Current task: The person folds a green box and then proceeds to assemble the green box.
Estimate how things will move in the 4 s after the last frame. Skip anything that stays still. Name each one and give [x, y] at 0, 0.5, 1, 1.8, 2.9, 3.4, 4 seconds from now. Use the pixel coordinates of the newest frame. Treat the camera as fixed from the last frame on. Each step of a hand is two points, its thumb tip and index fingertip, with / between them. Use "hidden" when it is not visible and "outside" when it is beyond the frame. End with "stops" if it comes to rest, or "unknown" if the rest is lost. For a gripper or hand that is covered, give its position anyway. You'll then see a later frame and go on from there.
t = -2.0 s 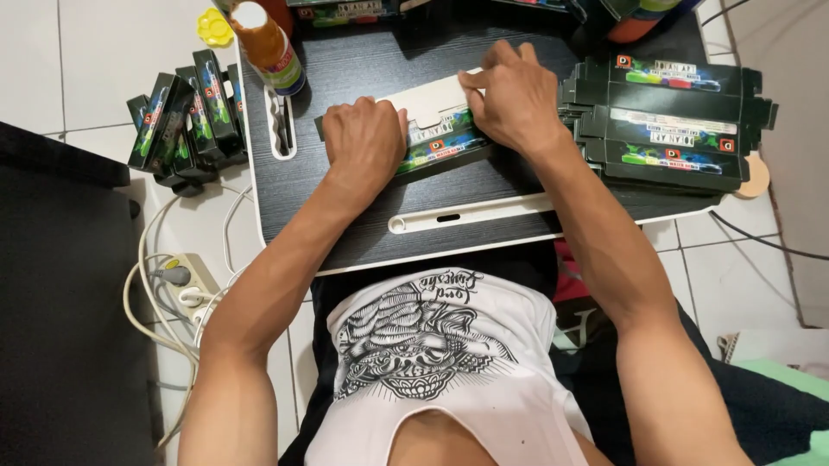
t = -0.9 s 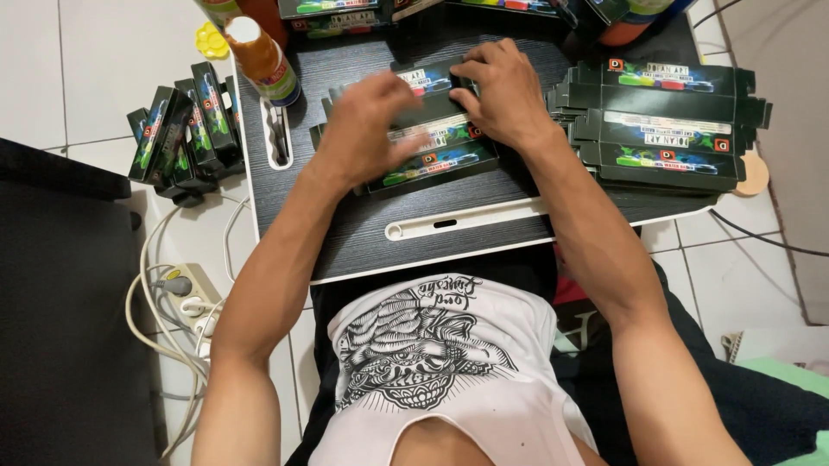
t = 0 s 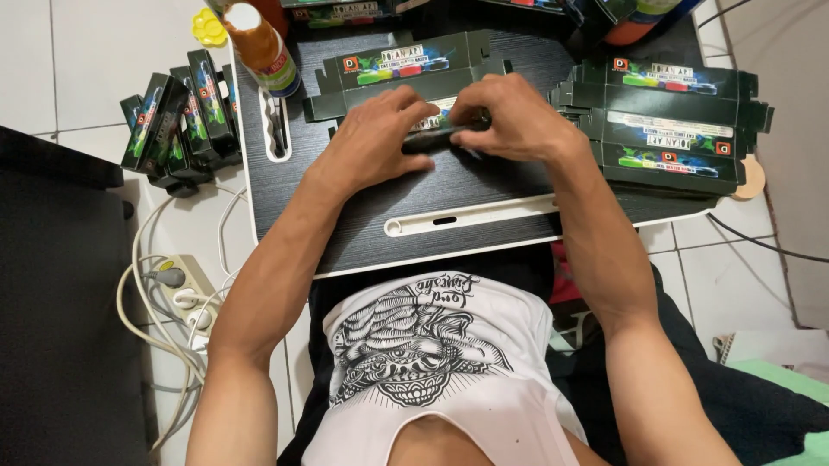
green printed cardboard box blank: [414, 93] [413, 96] [411, 94] [410, 96] [401, 88] [396, 90] [431, 89]
left hand: [432, 169]/[434, 113] [429, 160]/[417, 151] [427, 163]/[387, 147] [420, 177]/[403, 129] [412, 134]/[366, 104] [389, 147]/[339, 106] [419, 136]/[407, 94]
right hand: [457, 138]/[457, 128] [455, 152]/[461, 146] [447, 150]/[476, 121] [469, 157]/[471, 128] [427, 124]/[453, 72] [462, 118]/[475, 54] [464, 79]/[485, 56]

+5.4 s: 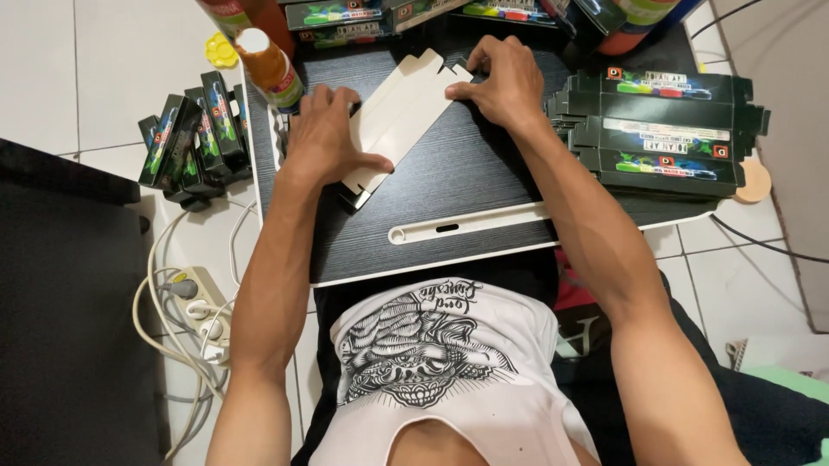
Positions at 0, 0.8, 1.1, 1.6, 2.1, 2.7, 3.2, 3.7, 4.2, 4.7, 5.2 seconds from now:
green printed cardboard box blank: [399, 119] [426, 118] [432, 121] [427, 115] [424, 117] [468, 110] [452, 115] [456, 110] [457, 115] [440, 112] [449, 130]
left hand: [393, 171]/[356, 102] [452, 186]/[455, 141] [426, 118]/[396, 77] [433, 119]/[425, 83] [424, 106]/[417, 97] [499, 118]/[462, 60] [473, 118]/[482, 138] [462, 143]/[472, 149] [480, 140]/[452, 75] [418, 91]/[435, 60] [392, 85]/[402, 59]
right hand: [444, 93]/[472, 72] [463, 61]/[489, 49] [473, 81]/[484, 34] [462, 75]/[478, 41] [451, 79]/[465, 49] [467, 60]/[491, 49] [462, 62]/[474, 52] [486, 39]/[487, 51] [478, 48]/[482, 46] [437, 83]/[450, 46] [458, 95]/[469, 54]

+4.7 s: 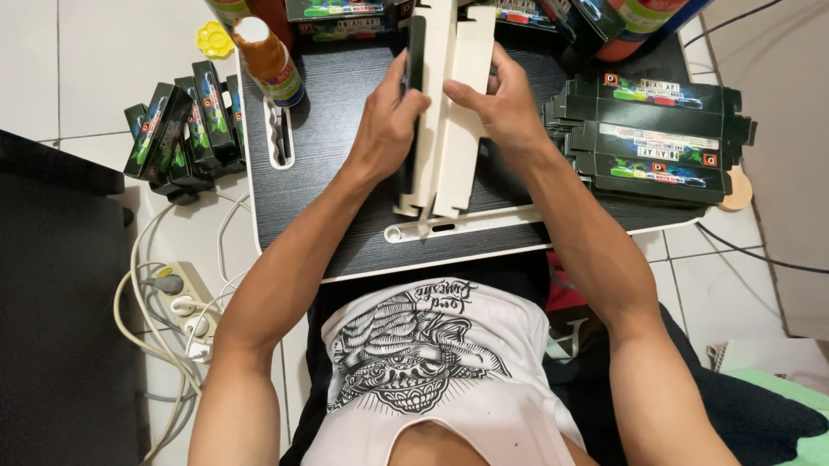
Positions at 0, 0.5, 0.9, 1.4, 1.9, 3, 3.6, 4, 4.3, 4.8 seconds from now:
green printed cardboard box blank: [443, 114] [450, 132] [457, 142] [450, 146] [453, 163] [458, 163] [452, 160] stops
left hand: [423, 92]/[439, 62] [395, 86]/[406, 59] [408, 61]/[403, 93] [409, 90]/[408, 87] [413, 107]/[413, 99] [392, 96]/[392, 100] [400, 103]/[411, 104] [402, 105]/[409, 107] [406, 105]/[410, 106] [433, 127]/[407, 110]
right hand: [441, 85]/[454, 49] [461, 98]/[473, 58] [471, 112]/[474, 86] [469, 114]/[474, 98] [425, 129]/[424, 98] [430, 121]/[424, 70] [428, 121]/[417, 95] [430, 119]/[431, 93] [429, 120]/[435, 95] [434, 109]/[439, 93]

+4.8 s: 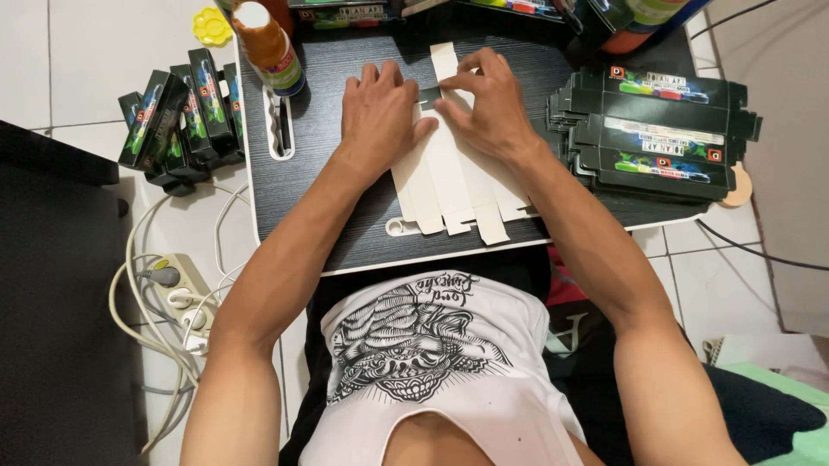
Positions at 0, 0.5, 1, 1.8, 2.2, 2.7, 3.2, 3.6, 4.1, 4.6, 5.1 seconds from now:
green printed cardboard box blank: [453, 150] [433, 157] [428, 154] [432, 155] [434, 152] [432, 153] [425, 158] [428, 158] [426, 155] [425, 161] [427, 171]
left hand: [433, 120]/[407, 103] [422, 77]/[416, 83] [406, 80]/[397, 56] [407, 102]/[421, 99] [402, 106]/[414, 94] [414, 97]/[414, 85] [410, 85]/[394, 39] [424, 93]/[435, 89] [425, 94]/[431, 93] [415, 77]/[414, 52] [412, 79]/[408, 51]
right hand: [435, 102]/[440, 86] [431, 87]/[453, 25] [449, 82]/[431, 76] [453, 94]/[421, 91] [445, 84]/[437, 80] [449, 90]/[454, 21] [454, 89]/[442, 88] [457, 101]/[442, 89] [476, 84]/[469, 83] [429, 98]/[437, 94] [429, 110]/[432, 106]

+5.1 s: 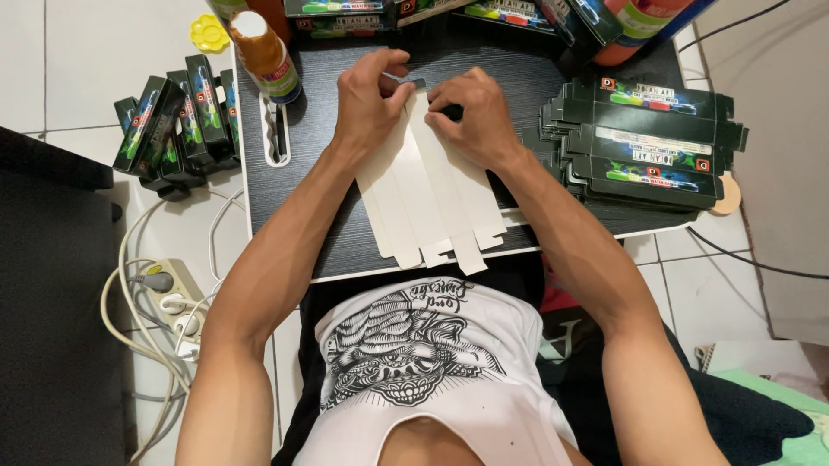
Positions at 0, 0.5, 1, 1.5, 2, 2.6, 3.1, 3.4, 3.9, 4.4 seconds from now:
green printed cardboard box blank: [425, 176] [433, 182] [423, 183] [415, 176] [414, 164] [416, 171] [460, 74] [478, 54] [429, 167] [414, 171]
left hand: [411, 85]/[407, 58] [421, 92]/[425, 69] [418, 91]/[422, 78] [416, 90]/[414, 74] [427, 89]/[415, 75] [420, 86]/[425, 68] [399, 53]/[357, 15] [394, 59]/[379, 47] [402, 95]/[407, 89] [410, 93]/[401, 82]
right hand: [427, 116]/[430, 112] [428, 92]/[428, 81] [426, 90]/[429, 91] [419, 92]/[425, 86] [430, 85]/[433, 86] [421, 86]/[428, 84] [553, 13]/[573, 12] [701, 3]/outside [456, 94]/[446, 96] [432, 117]/[436, 112]

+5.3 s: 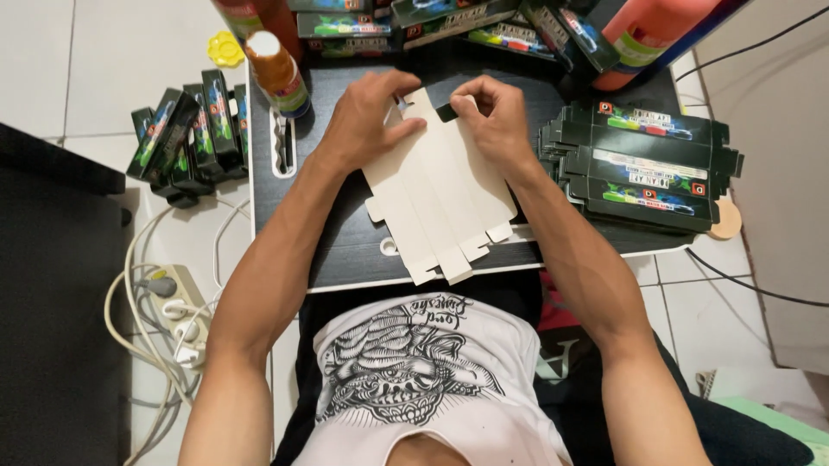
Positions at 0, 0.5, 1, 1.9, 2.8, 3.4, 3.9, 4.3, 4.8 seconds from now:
left hand: [421, 124]/[417, 85] [414, 107]/[415, 103] [415, 119]/[415, 122] [415, 129]/[414, 120] [410, 124]/[390, 71] [418, 123]/[407, 114] [371, 114]/[402, 110] [408, 132]/[406, 130] [410, 132]/[403, 124]
right hand: [453, 97]/[454, 103] [435, 128]/[441, 101] [432, 134]/[431, 114] [429, 134]/[430, 110] [430, 132]/[434, 100] [457, 121]/[441, 109] [459, 117]/[447, 108] [431, 128]/[420, 112] [423, 139]/[415, 118]

